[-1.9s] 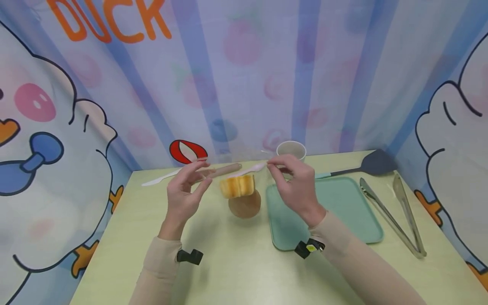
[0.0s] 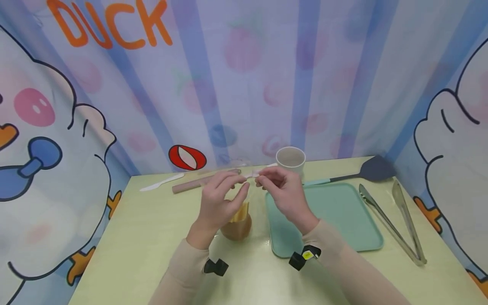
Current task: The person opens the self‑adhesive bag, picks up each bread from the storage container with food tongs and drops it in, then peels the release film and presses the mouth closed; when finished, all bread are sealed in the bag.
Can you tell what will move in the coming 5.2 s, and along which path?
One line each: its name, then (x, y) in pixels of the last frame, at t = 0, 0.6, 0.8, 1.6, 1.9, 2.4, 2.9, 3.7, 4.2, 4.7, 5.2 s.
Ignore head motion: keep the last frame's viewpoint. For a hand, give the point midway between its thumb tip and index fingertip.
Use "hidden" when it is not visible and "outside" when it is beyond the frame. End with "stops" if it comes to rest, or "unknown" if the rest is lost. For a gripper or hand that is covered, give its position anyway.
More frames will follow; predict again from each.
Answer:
left hand: (246, 179) (258, 174) (258, 172) (254, 170) (251, 170) (252, 171) (255, 172) (252, 172) (248, 172) (232, 163) (239, 167)

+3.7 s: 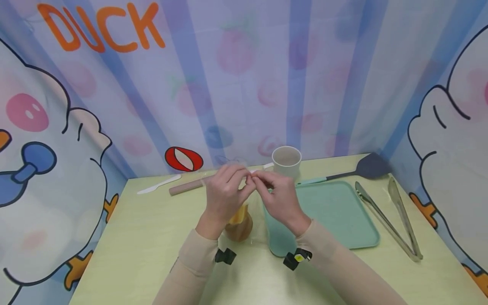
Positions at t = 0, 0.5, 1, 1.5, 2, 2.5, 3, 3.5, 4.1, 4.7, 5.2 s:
thin translucent release film strip: hidden hidden hidden hidden hidden (235, 172) (221, 170) (204, 174) (169, 173) hidden hidden
left hand: (247, 173) (243, 173) (227, 164) (234, 167) (225, 169) (221, 169) (211, 168) (189, 167) (150, 169) (140, 176) (186, 194)
right hand: (249, 176) (249, 177) (256, 174) (257, 173) (259, 173) (261, 171) (264, 168) stops

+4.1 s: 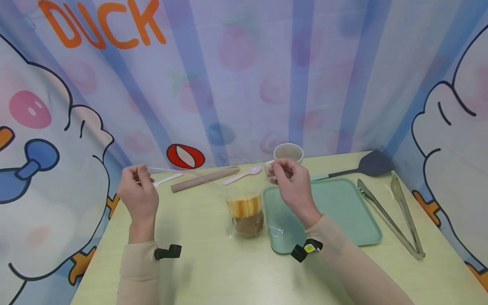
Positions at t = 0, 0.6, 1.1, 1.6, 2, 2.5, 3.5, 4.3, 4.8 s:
clear plastic bag containing two breads: (246, 207) (249, 207) (250, 207) (250, 207) (249, 207) (249, 207) (236, 203) (238, 205) (250, 208)
left hand: (152, 166) (142, 173) (187, 192) (206, 197) (217, 194) (225, 177) (206, 174) (210, 173) (224, 181)
right hand: (270, 164) (269, 166) (268, 167) (269, 167) (268, 167) (266, 168) (274, 163) (259, 180) (261, 174)

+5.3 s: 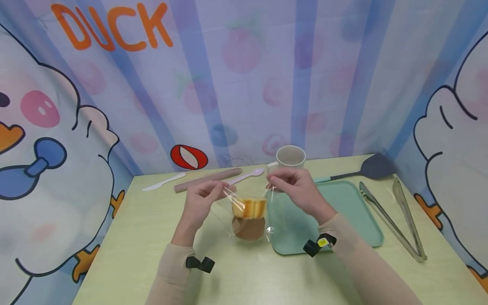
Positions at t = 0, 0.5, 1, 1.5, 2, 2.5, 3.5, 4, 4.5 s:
clear plastic bag containing two breads: (249, 211) (248, 209) (246, 216) (245, 215) (249, 213) (244, 206) (240, 215) (240, 226) hidden
left hand: (228, 183) (224, 178) (218, 186) (214, 189) (225, 184) (221, 181) (227, 174) (221, 175) unknown
right hand: (267, 177) (270, 175) (275, 178) (278, 182) (277, 181) (268, 177) (256, 188) (266, 182) unknown

